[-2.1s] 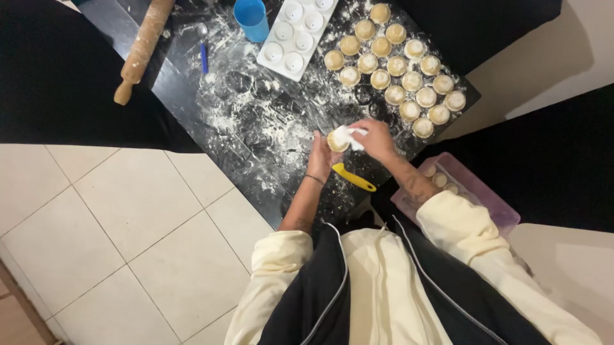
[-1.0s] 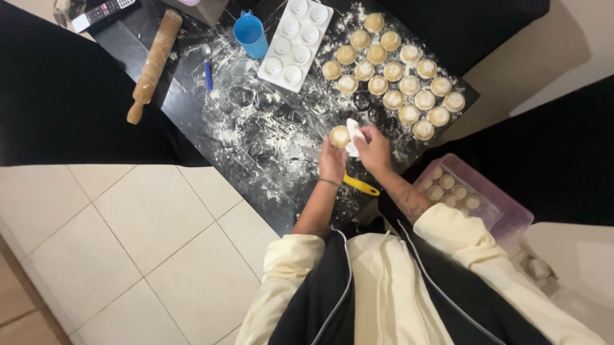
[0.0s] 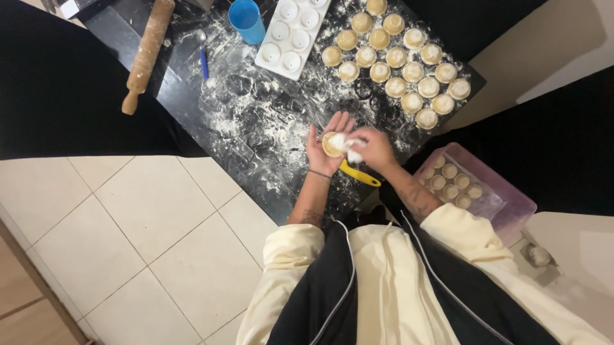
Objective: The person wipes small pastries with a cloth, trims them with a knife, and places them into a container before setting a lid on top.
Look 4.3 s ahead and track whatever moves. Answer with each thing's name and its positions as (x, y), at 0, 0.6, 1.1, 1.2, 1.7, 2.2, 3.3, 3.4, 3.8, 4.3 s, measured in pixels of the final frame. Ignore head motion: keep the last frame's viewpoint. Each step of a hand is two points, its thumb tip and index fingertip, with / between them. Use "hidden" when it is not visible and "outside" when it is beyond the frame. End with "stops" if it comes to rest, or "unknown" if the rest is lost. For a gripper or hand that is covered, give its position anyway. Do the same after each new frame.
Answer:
small round pastry: (332, 145) (333, 150) (332, 148) (329, 147) (316, 151) (331, 146) (418, 170) (429, 178) (459, 214) (455, 203)
white cloth: (348, 147) (341, 144) (345, 142) (349, 143) (351, 154) (364, 108) stops
left hand: (312, 124)/(342, 113) (317, 126)/(345, 118) (313, 129)/(342, 118) (309, 129)/(337, 117) (296, 135)/(316, 126) (321, 126)/(337, 132) (410, 164)/(410, 149) (415, 169)/(416, 153) (432, 186)/(429, 176) (439, 183)/(435, 175)
right hand: (350, 146)/(348, 139) (342, 144)/(343, 137) (345, 141)/(348, 135) (349, 141)/(353, 136) (352, 151)/(354, 149) (349, 132)/(333, 139) (425, 171)/(414, 164) (434, 182)/(429, 173) (456, 212)/(457, 210) (450, 201)/(447, 199)

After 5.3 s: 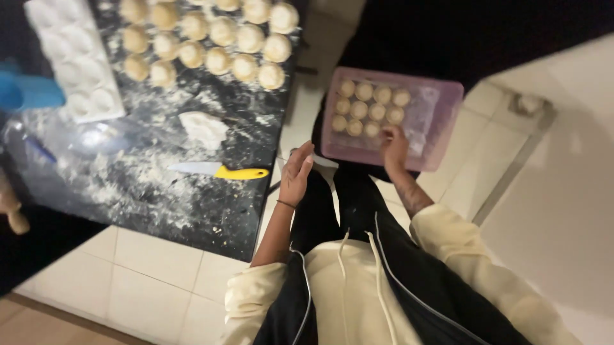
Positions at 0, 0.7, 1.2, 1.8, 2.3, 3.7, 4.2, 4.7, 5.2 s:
small round pastry: (162, 74) (162, 74) (162, 74) (162, 74) (162, 74) (197, 174) (201, 173) stops
white cloth: (203, 129) (203, 129) (203, 129) (203, 129) (203, 129) (203, 129) (213, 136) (198, 167) (189, 158)
yellow-handled knife: (221, 171) (234, 182) (237, 136) (240, 121) (226, 115) (229, 178) stops
left hand: (310, 158)/(309, 143) (218, 174)/(218, 165) (202, 157)/(195, 147) (220, 102)/(198, 86) (214, 103)/(195, 86) (188, 174)/(195, 165) (181, 179)/(198, 161) (177, 181)/(207, 158) (176, 181)/(206, 157)
right hand: (386, 129)/(383, 127) (252, 182)/(247, 177) (249, 140)/(242, 120) (250, 125)/(246, 106) (237, 118)/(231, 101) (232, 171)/(226, 163) (227, 128)/(219, 118) (205, 150)/(206, 144) (200, 150)/(195, 146)

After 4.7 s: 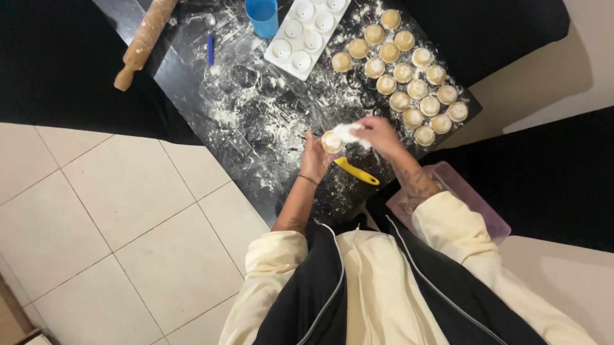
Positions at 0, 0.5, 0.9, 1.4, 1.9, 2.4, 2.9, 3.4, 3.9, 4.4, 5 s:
white cloth: (349, 134) (359, 124) (346, 138) (349, 125) (338, 141) (334, 142) (353, 124) (342, 140) (348, 145) (362, 127) (354, 166)
left hand: (307, 130)/(332, 133) (311, 129)/(337, 132) (312, 129)/(338, 134) (312, 129)/(337, 134) (313, 129)/(341, 135) (312, 130)/(339, 136) (310, 128)/(338, 133) (310, 126)/(336, 130) (319, 128)/(336, 130) stops
right hand: (354, 128)/(354, 124) (356, 125)/(354, 119) (359, 127)/(348, 127) (362, 119)/(348, 124) (347, 136)/(338, 142) (351, 135)/(334, 136) (364, 125)/(350, 125) (354, 138)/(343, 139) (356, 143)/(344, 146) (372, 132)/(360, 129) (355, 162)/(357, 159)

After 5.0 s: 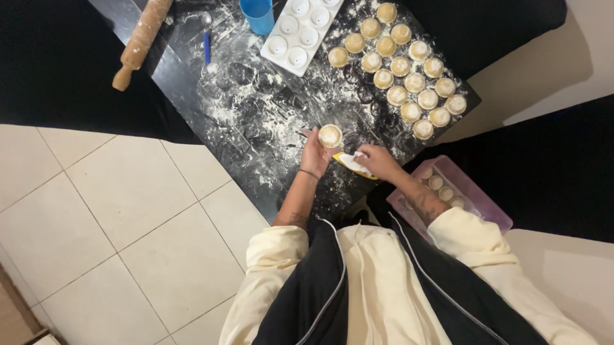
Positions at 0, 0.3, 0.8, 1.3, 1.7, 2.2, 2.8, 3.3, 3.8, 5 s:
small round pastry: (330, 136) (319, 144) (320, 146) (321, 144) (320, 144) (311, 145) (317, 144) (327, 150) (428, 175) (469, 211)
white cloth: (354, 163) (359, 144) (347, 136) (331, 154) (331, 155) (336, 148) (335, 131) (361, 123) (400, 128) (400, 128)
left hand: (315, 127)/(331, 127) (307, 127)/(318, 131) (305, 125)/(332, 113) (307, 125)/(334, 114) (305, 126)/(329, 115) (295, 127)/(317, 116) (303, 124)/(329, 114) (315, 132)/(329, 136) (404, 163)/(403, 160) (434, 197)/(430, 190)
right hand: (355, 158)/(356, 156) (362, 140)/(362, 137) (347, 135)/(349, 129) (332, 155)/(329, 148) (334, 155)/(329, 150) (337, 149)/(333, 142) (341, 132)/(339, 124) (350, 131)/(362, 119) (407, 171)/(400, 166) (460, 210)/(460, 210)

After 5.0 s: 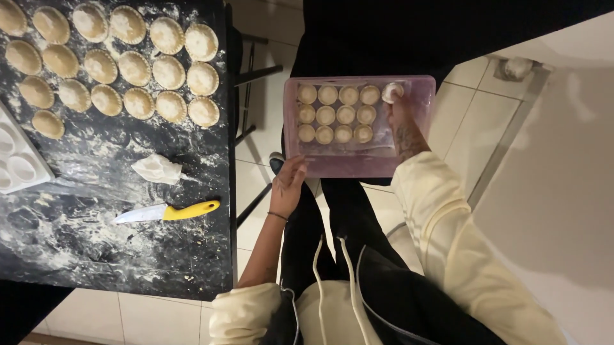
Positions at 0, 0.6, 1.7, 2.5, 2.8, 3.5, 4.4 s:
small round pastry: (392, 93) (393, 113) stops
small round pastry: (203, 112) (203, 112) (203, 112) (203, 112) (203, 112) (247, 135) (205, 167)
yellow-handled knife: (168, 213) (168, 213) (246, 184) (299, 169) (294, 171) (289, 168) (253, 192)
left hand: (303, 169)/(301, 157) (292, 169)/(292, 160) (185, 201)/(183, 193) (273, 142)/(253, 122) (274, 141)/(251, 119) (256, 145)/(239, 127) (207, 164)/(209, 155)
right hand: (393, 89)/(395, 86) (374, 118)/(374, 119) (263, 186)/(269, 175) (307, 173)/(310, 160) (304, 175)/(305, 165) (299, 167)/(298, 157) (271, 193)/(268, 176)

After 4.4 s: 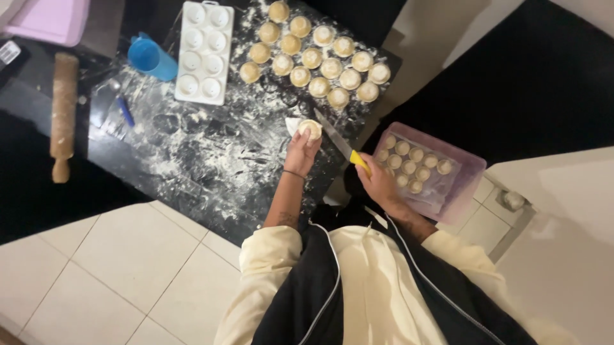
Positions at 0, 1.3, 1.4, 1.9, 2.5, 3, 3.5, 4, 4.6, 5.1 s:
small round pastry: (310, 129) (273, 153) (275, 154) (277, 150) (281, 150) (284, 151) (287, 150) (278, 144) stops
white cloth: (294, 126) (276, 137) (271, 151) (287, 131) (285, 137) (294, 129) (289, 136) (292, 151) (304, 137) (297, 149)
yellow-handled knife: (353, 155) (290, 171) stops
left hand: (307, 130)/(310, 125) (253, 150)/(279, 143) (255, 149)/(281, 142) (257, 147)/(283, 141) (260, 144)/(286, 139) (264, 144)/(289, 140) (267, 142)/(292, 138) (259, 141)/(282, 134) (264, 140)/(282, 134) (267, 140)/(286, 134)
right hand: (357, 166)/(360, 153) (294, 136)/(283, 136) (289, 145)/(276, 145) (302, 133)/(288, 132) (301, 136)/(287, 134) (312, 130)/(298, 128) (308, 133)/(293, 134) (307, 160)/(293, 150) (320, 142)/(305, 137) (314, 146)/(301, 146)

